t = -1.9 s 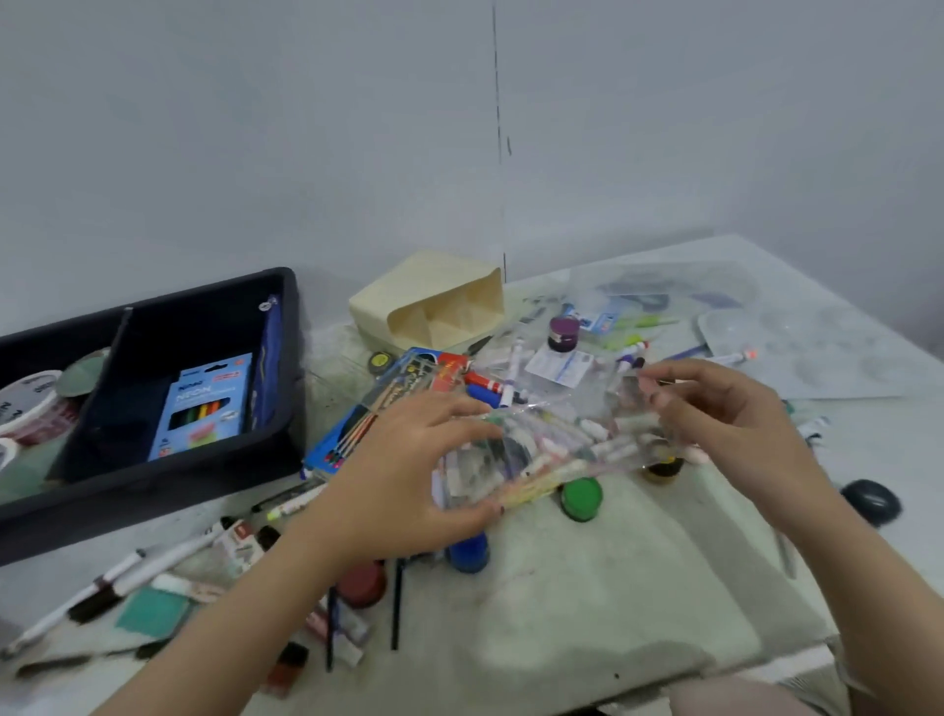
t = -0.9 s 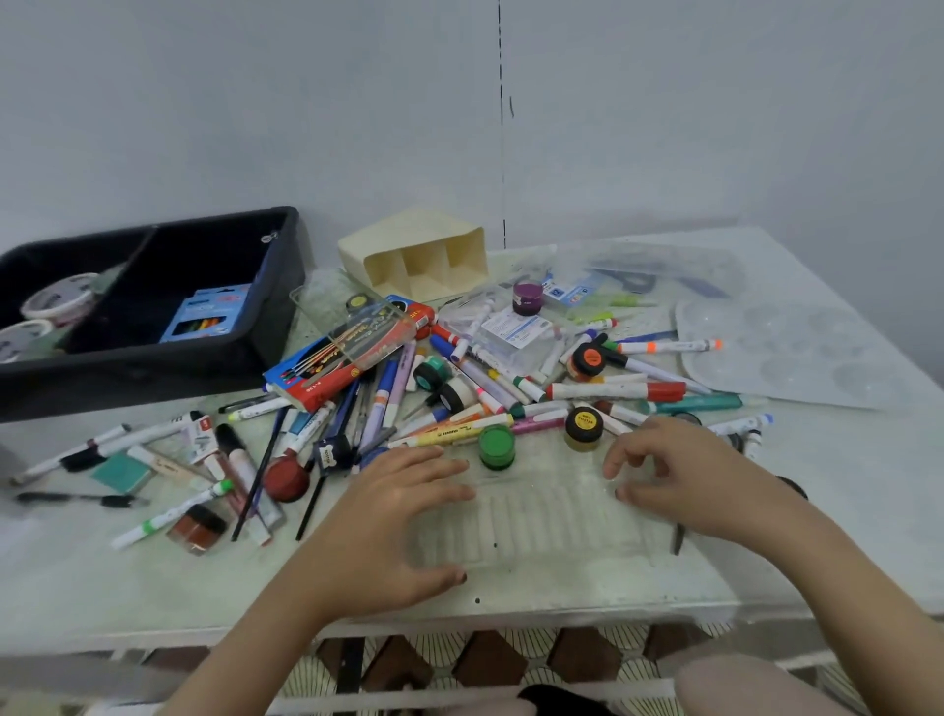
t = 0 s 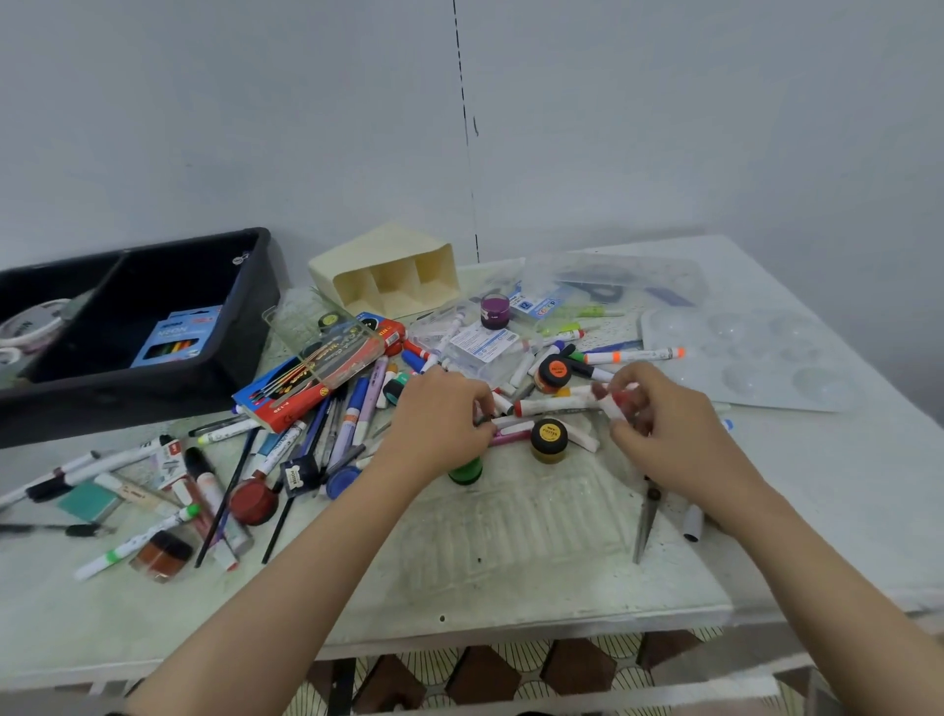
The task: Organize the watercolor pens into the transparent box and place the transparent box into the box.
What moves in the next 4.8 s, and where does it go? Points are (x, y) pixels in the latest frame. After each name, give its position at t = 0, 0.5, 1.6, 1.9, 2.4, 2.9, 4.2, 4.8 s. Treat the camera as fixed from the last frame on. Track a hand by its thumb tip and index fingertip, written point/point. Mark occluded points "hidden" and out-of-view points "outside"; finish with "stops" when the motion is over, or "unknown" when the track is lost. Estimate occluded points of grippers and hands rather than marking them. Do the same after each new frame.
white crayon with brown tip: (608, 403) (624, 451) (609, 517) (603, 516) (603, 513) stops
white crayon with dark green tip: (496, 422) (510, 423) (573, 514) (571, 504) (583, 510) (591, 510) stops
white crayon with peach tip: (581, 437) (581, 437) (581, 437) (581, 437) (581, 437) (581, 437) (611, 401) (618, 422)
left hand: (500, 413)/(496, 403) (503, 423)/(502, 415) (561, 498)/(560, 481) (562, 481)/(560, 457) (574, 492)/(575, 475) (603, 523)/(593, 468) (512, 419)/(517, 417) (493, 396)/(500, 393)
right hand: (613, 419)/(601, 395) (598, 478)/(601, 438) (595, 507)/(572, 472) (593, 506)/(576, 473) (597, 519)/(576, 469) (599, 518)/(574, 462) (613, 409)/(619, 407) (612, 433)/(621, 429)

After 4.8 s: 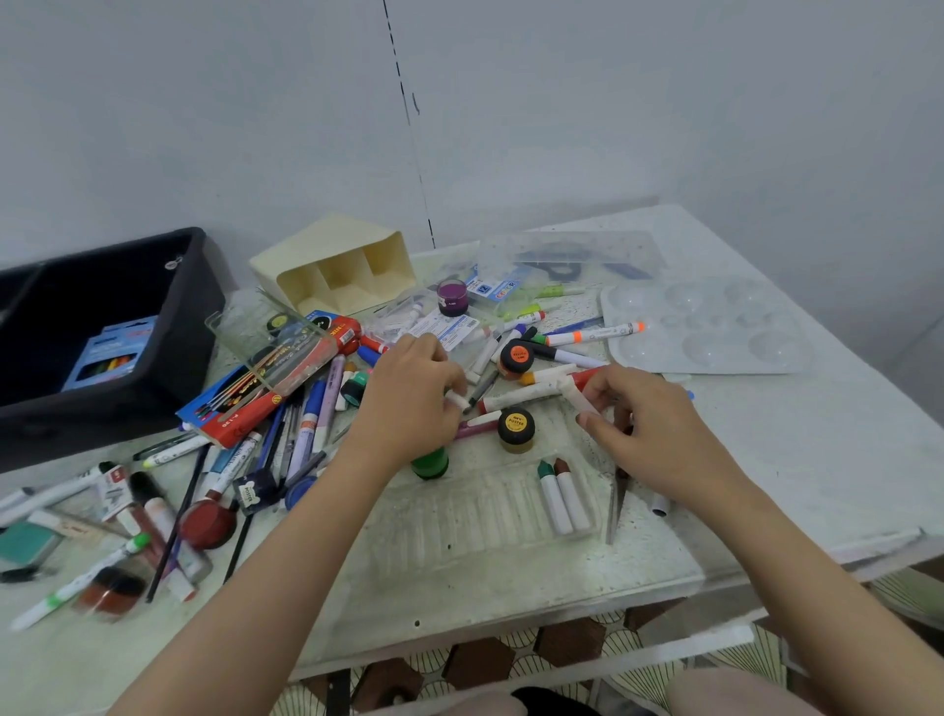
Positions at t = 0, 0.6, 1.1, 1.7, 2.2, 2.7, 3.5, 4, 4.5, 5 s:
white crayon with peach tip: (581, 404) (617, 381) (600, 404) (543, 485) (540, 505) stops
white crayon with amber tip: (546, 373) (546, 373) (559, 352) (499, 441) (514, 508) (515, 510) (523, 508) stops
left hand: (454, 389)/(462, 385) (545, 363)/(548, 361) (536, 351)/(539, 347) (495, 415)/(512, 388) (510, 479)/(522, 458) (520, 486)/(527, 454) (529, 511)/(521, 468) (530, 511)/(524, 473) (543, 533)/(525, 479) (485, 473)/(500, 467)
right hand: (577, 416)/(583, 413) (613, 405)/(616, 394) (589, 416)/(583, 382) (529, 477)/(529, 451) (527, 489)/(513, 452) (532, 509)/(514, 462) (534, 515)/(514, 463) (531, 514)/(513, 463) (533, 515)/(513, 464) (525, 512)/(502, 458)

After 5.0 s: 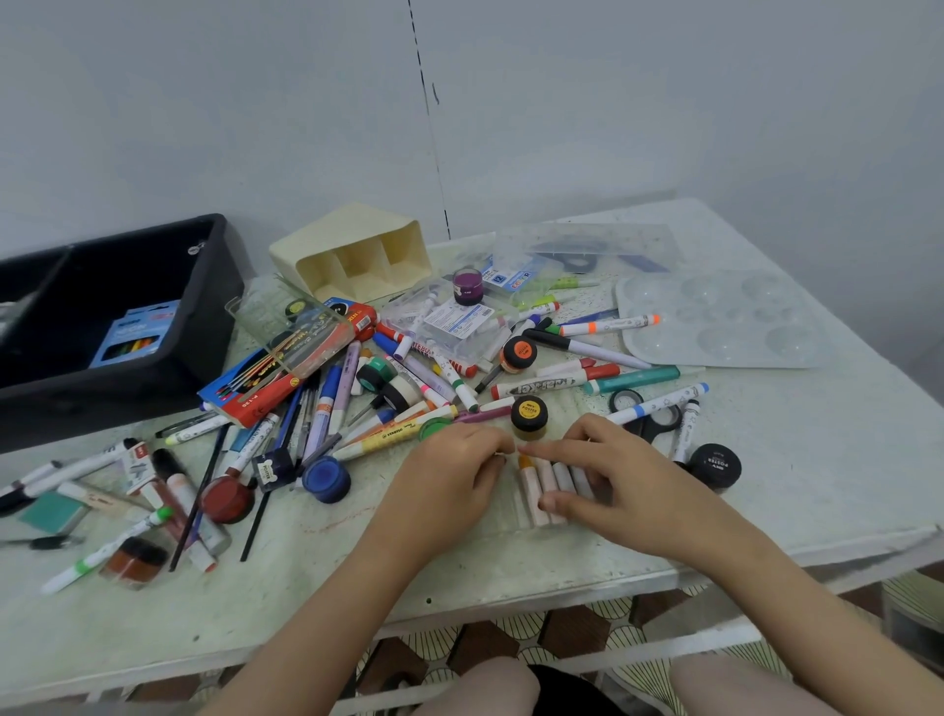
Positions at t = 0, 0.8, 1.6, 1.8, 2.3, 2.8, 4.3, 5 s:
white crayon with green tip: hidden hidden hidden (560, 332) (623, 306) (570, 436) (519, 503) (518, 499)
white crayon with red tip: hidden hidden hidden hidden (568, 370) (522, 357) (501, 498) (504, 500)
white marker with orange cap: (611, 325) (611, 325) (603, 309) (600, 305) (595, 294) (604, 301) stops
left hand: (497, 458)/(512, 453) (533, 502)/(526, 465) (536, 348)/(539, 349) (552, 346)/(550, 351) (566, 358)/(568, 359) (526, 360)/(541, 324) (501, 492)/(501, 452) (512, 498)/(507, 456)
right hand: (536, 495)/(515, 443) (545, 494)/(526, 448) (581, 319)/(572, 314) (566, 319)/(565, 320) (615, 309)/(619, 274) (561, 427)/(554, 404) (505, 482)/(499, 470) (509, 498)/(495, 461)

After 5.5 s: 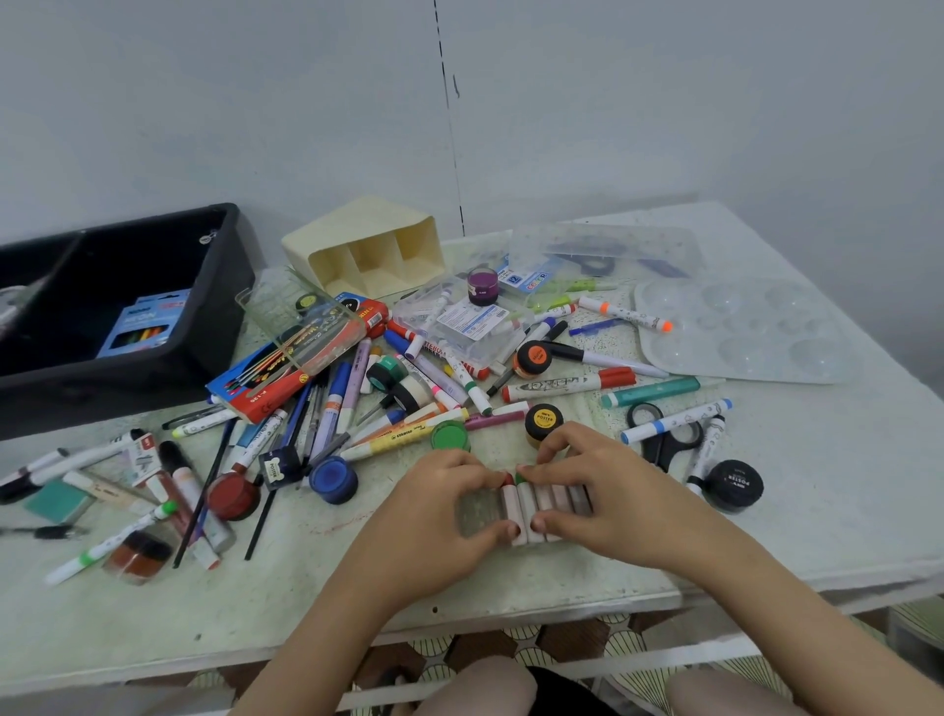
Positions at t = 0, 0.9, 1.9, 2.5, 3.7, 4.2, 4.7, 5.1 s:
white crayon with purple tip: hidden (540, 313) (598, 310) (539, 449) (492, 526) (488, 528) (484, 514) (484, 514)
white crayon with black tip: hidden hidden (533, 329) (480, 442) (470, 515) stops
left hand: (525, 520)/(518, 474) (506, 328)/(514, 307) (529, 330)/(520, 330) (490, 443)/(484, 408) (470, 497)/(475, 458) (470, 500)/(477, 465) (468, 500)/(478, 466) (462, 517)/(479, 467)
right hand: (524, 518)/(504, 465) (535, 320)/(563, 326) (594, 301)/(613, 297) (527, 424)/(538, 409) (478, 490)/(476, 472) (483, 539)/(460, 478) (474, 534)/(464, 464) (475, 529)/(463, 469)

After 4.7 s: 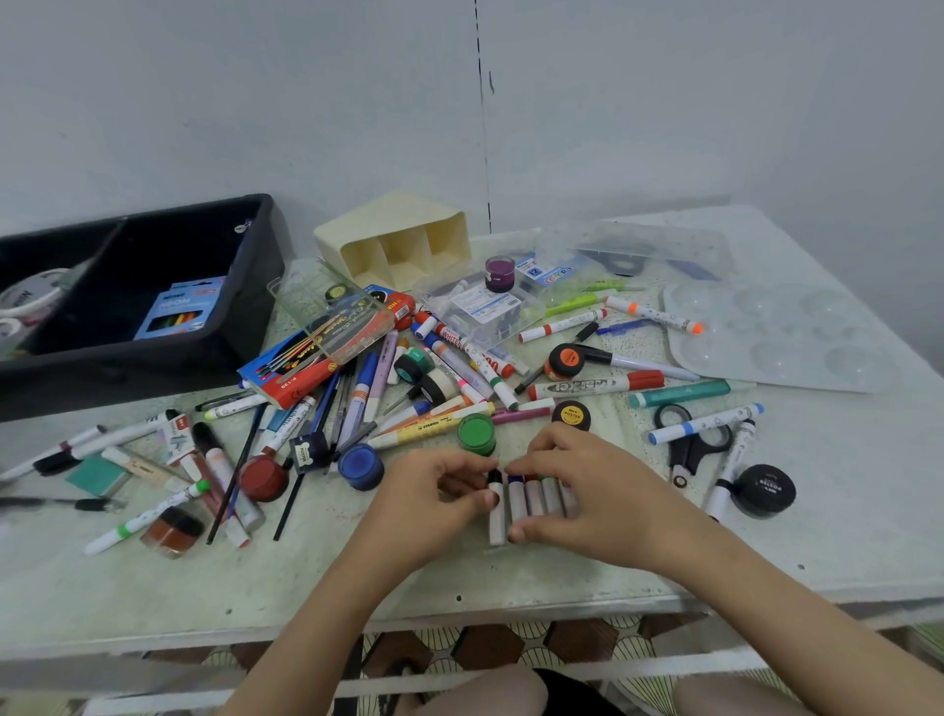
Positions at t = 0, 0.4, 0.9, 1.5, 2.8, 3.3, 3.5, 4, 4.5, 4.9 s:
white crayon with yellow tip: hidden hidden hidden hidden (495, 366) (506, 359) (496, 375) (490, 439) (492, 467) (486, 498)
white crayon with blue tip: hidden hidden hidden hidden (416, 411) (419, 380) (419, 377) (436, 464) (462, 495) (469, 511)
left hand: (496, 493)/(506, 460) (489, 510)/(509, 460) (505, 515)/(509, 456) (520, 517)/(513, 462) (416, 411)/(416, 406) (420, 384)/(421, 354) (417, 379)/(420, 350) (437, 450)/(452, 422) (466, 476)/(462, 456) (465, 483)/(469, 454)
right hand: (502, 526)/(492, 457) (502, 522)/(490, 463) (507, 522)/(497, 464) (506, 522)/(492, 463) (511, 360)/(511, 359) (522, 380)/(516, 376) (520, 401)/(487, 365) (508, 459)/(449, 410) (482, 495)/(479, 433) (482, 502)/(466, 457)

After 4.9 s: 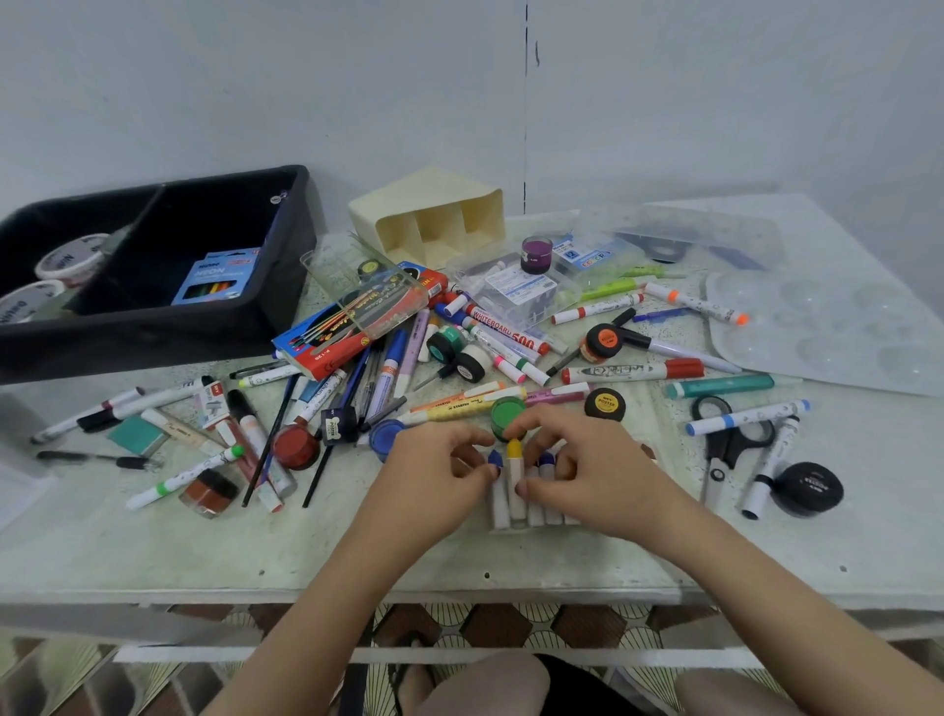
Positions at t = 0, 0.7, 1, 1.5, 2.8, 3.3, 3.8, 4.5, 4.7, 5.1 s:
white crayon with orange tip: hidden hidden hidden hidden hidden hidden hidden (424, 344) (416, 359) (448, 348)
left hand: (497, 462)/(501, 434) (498, 484)/(499, 457) (499, 481)/(507, 447) (512, 502)/(510, 447) (466, 462)/(473, 433) (317, 404)/(323, 386) (228, 404)/(249, 389) (164, 410)/(185, 388) (188, 430)/(204, 413) (260, 432)/(271, 414)
right hand: (515, 482)/(500, 436) (504, 482)/(491, 436) (503, 483)/(499, 461) (503, 498)/(495, 450) (484, 433)/(505, 443) (421, 309)/(437, 323) (413, 337)/(432, 335) (414, 333)/(432, 332) (408, 359)/(420, 358) (451, 365)/(428, 336)

